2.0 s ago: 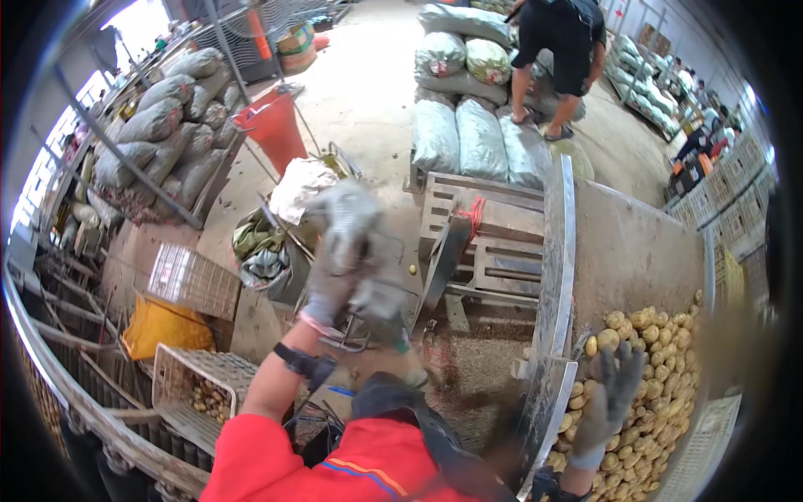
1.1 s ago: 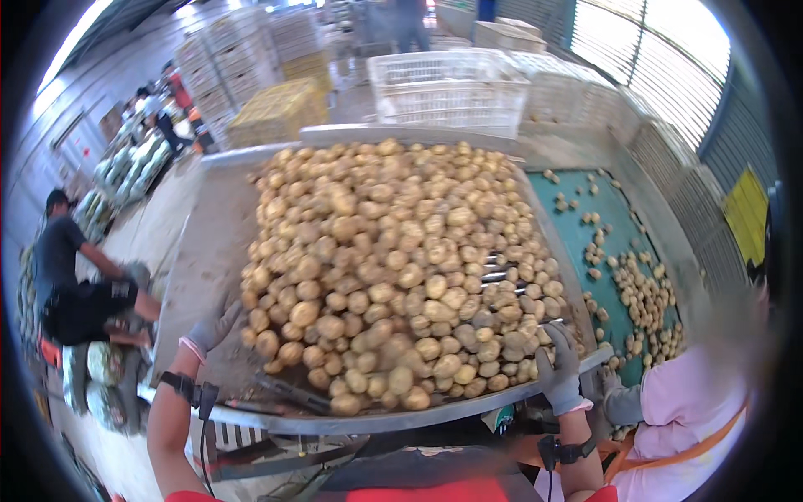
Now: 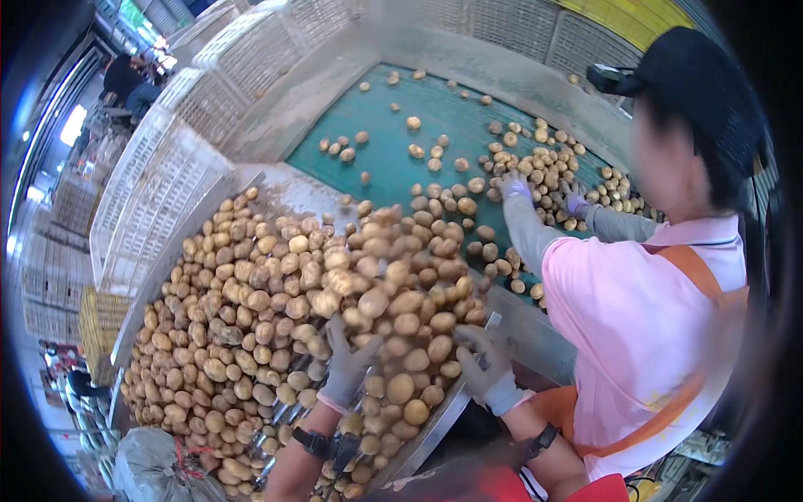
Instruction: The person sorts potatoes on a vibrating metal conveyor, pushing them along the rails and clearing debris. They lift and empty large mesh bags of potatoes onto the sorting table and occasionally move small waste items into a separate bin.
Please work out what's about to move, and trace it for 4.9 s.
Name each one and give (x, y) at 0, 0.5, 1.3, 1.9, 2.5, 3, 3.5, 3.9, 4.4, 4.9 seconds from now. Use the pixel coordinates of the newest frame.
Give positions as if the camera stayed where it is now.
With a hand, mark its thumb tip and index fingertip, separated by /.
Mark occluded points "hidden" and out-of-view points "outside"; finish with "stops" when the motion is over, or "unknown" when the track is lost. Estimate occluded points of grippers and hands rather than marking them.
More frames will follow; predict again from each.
red tie string: (191, 461) (191, 461) (191, 461) (191, 461) (204, 437) (210, 431) (206, 439) outside hidden hidden
pile of potatoes: (301, 326) (264, 339) (258, 337) (237, 348) (218, 355) stops
left hand: (378, 338)/(336, 312) (324, 453)/(310, 431) (296, 364)/(287, 359) (324, 342)/(307, 317) (300, 482)/(284, 468) (271, 458)/(254, 451) (261, 421)/(249, 430) outside outside outside
right hand: (458, 352)/(458, 332) (307, 354)/(291, 343) (314, 379)/(303, 377) (344, 256)/(338, 243) (235, 423)/(222, 412) (277, 424)/(290, 419) (262, 399)/(259, 395) (274, 372)/(268, 367) (253, 401)/(254, 397) (260, 262)/(261, 243)

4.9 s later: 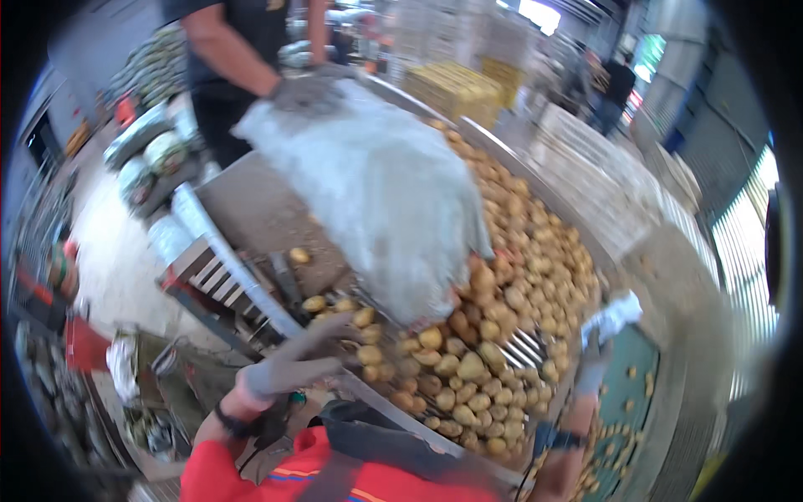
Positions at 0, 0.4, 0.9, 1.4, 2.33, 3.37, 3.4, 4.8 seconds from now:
crumpled white paper: (615, 315) (353, 303) (121, 375) (145, 380) hidden hidden hidden hidden
pile of potatoes: (502, 301) (502, 301) (502, 301) (502, 301) (502, 301) (522, 302) stops
left hand: (340, 363)/(353, 315) (353, 339)/(348, 303) (123, 382)/(116, 377) (148, 385)/(142, 384) (143, 259)/(135, 242) (373, 355)/(384, 342) (375, 356)/(385, 343) (370, 361)/(376, 355)
right hand: (593, 330)/(597, 327) (366, 367)/(352, 339) (346, 326)/(345, 292) (409, 362)/(423, 349) (305, 341)/(305, 327) (534, 400)/(540, 386) (540, 400)/(548, 387) (473, 357)/(479, 336)

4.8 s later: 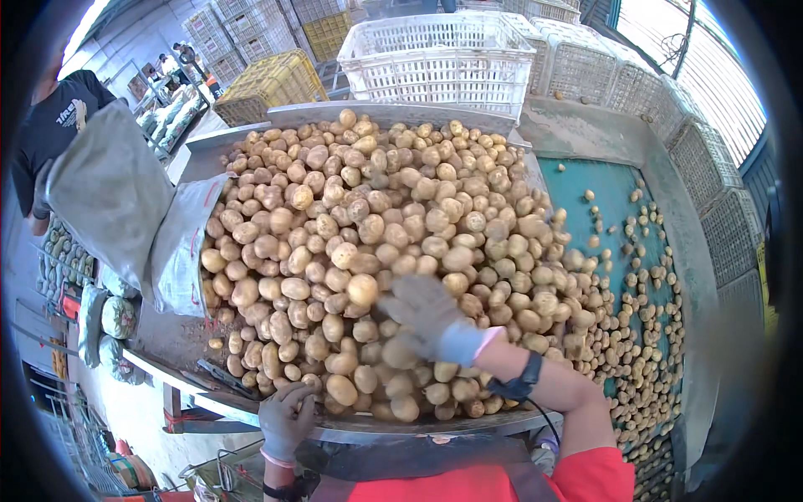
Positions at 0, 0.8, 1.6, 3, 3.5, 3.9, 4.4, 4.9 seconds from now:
pale green woven potato sack: (132, 213) (132, 213) (132, 213) (182, 258) (205, 260) (240, 233) (319, 257) (227, 364)
pile of potatoes: (383, 257) (360, 265) (368, 261) (365, 237) (403, 245) (282, 283) stops
left hand: (309, 400)/(309, 392) (240, 384)/(236, 364) (247, 357)/(236, 318) (237, 303)/(196, 245) (183, 270)/(172, 244) (167, 268)/(142, 219) (338, 330)/(321, 312) (286, 367)/(237, 328)
right hand: (406, 333)/(395, 308) (562, 276)/(571, 255) (384, 375)/(365, 356) (478, 238)/(490, 206) (369, 289)/(369, 248) (280, 325)/(304, 243) (311, 288)/(310, 241) (267, 348)/(263, 350)

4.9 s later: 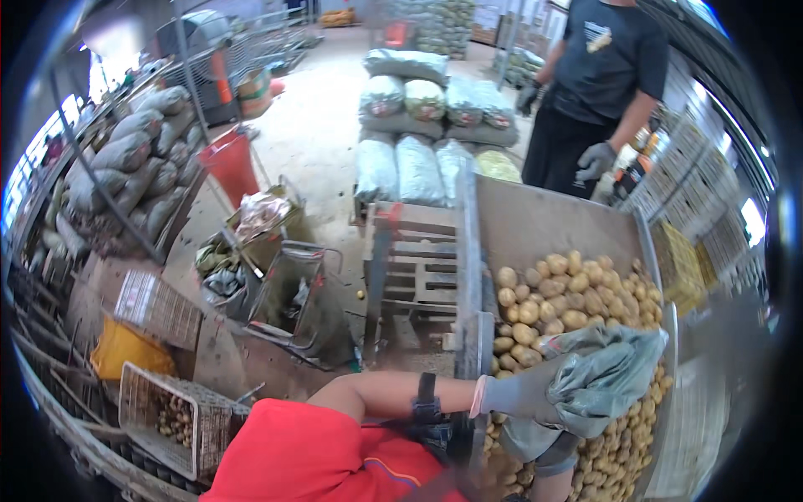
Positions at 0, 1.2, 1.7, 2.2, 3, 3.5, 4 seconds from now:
pale green woven potato sack: (596, 376) (288, 300) hidden hidden hidden hidden hidden
pile of potatoes: (577, 333) (577, 333) (577, 333) (563, 438) (575, 460) (594, 422) (591, 440)
left hand: (570, 425)/(597, 362) (361, 248)/(364, 247) (524, 285)/(541, 272) (501, 361)/(509, 354) outside (599, 360)/(621, 343) (530, 302)/(559, 271)
right hand: (564, 383)/(546, 365) (491, 411)/(488, 405) outside outside outside outside (494, 423)/(504, 410)

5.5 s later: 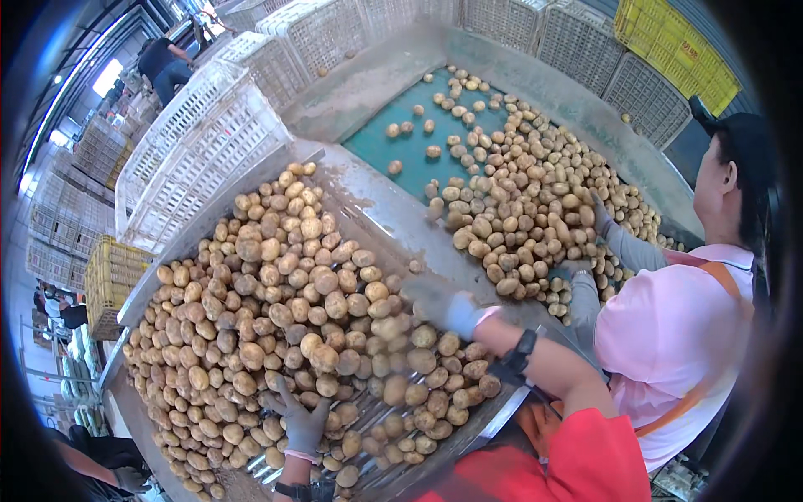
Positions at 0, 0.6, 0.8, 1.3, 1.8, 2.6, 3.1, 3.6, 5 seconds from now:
pile of potatoes: (289, 333) (280, 319) (272, 316) (212, 355) (210, 399) (261, 372) (278, 352) (282, 319) (280, 333)
left hand: (326, 403)/(274, 376) (341, 411)/(286, 380) (344, 409)/(292, 377) (349, 386)/(310, 365) (215, 449)/(187, 430) (300, 462)/(253, 427) (304, 438)/(252, 403) (317, 424)/(267, 388) (313, 395)/(277, 373)
right hand: (409, 297)/(402, 283) (492, 266)/(504, 258) (475, 217)/(466, 200) (317, 346)/(301, 311) (347, 362)/(324, 347) (330, 425)/(309, 409) (357, 272)/(366, 242) (339, 364)/(343, 322) (357, 333)/(369, 339)

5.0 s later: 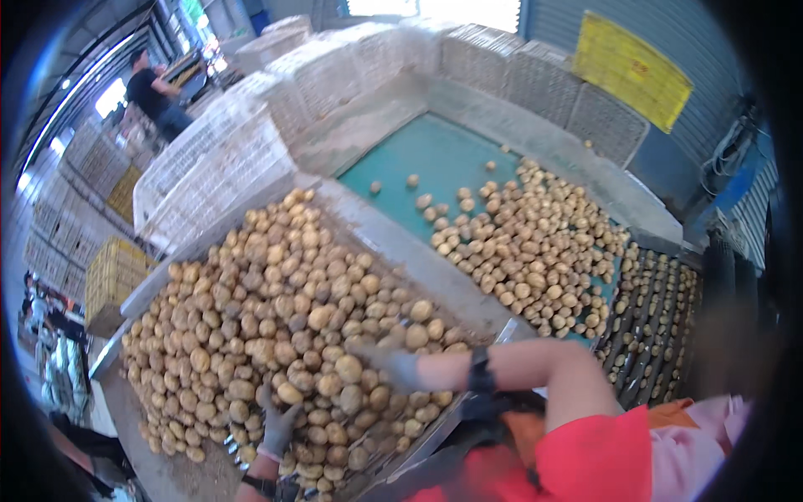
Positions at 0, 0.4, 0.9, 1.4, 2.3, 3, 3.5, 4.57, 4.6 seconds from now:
pile of potatoes: (276, 339) (276, 325) (270, 308) (215, 340) (206, 377) (202, 387) (185, 392) (243, 310) (244, 310)
left hand: (299, 407)/(266, 382) (327, 371)/(293, 351) (324, 291)/(307, 263) outside/(241, 491) outside/(247, 501) outside outside (248, 394)/(212, 384) (248, 395)/(212, 386)
right hand: (351, 345)/(362, 358) (386, 387)/(385, 337) (410, 236)/(392, 245) (290, 417)/(280, 409) (334, 400)/(314, 394) (366, 391)/(347, 389) (392, 420)/(390, 410) (411, 370)/(405, 370) (416, 360)/(411, 359)

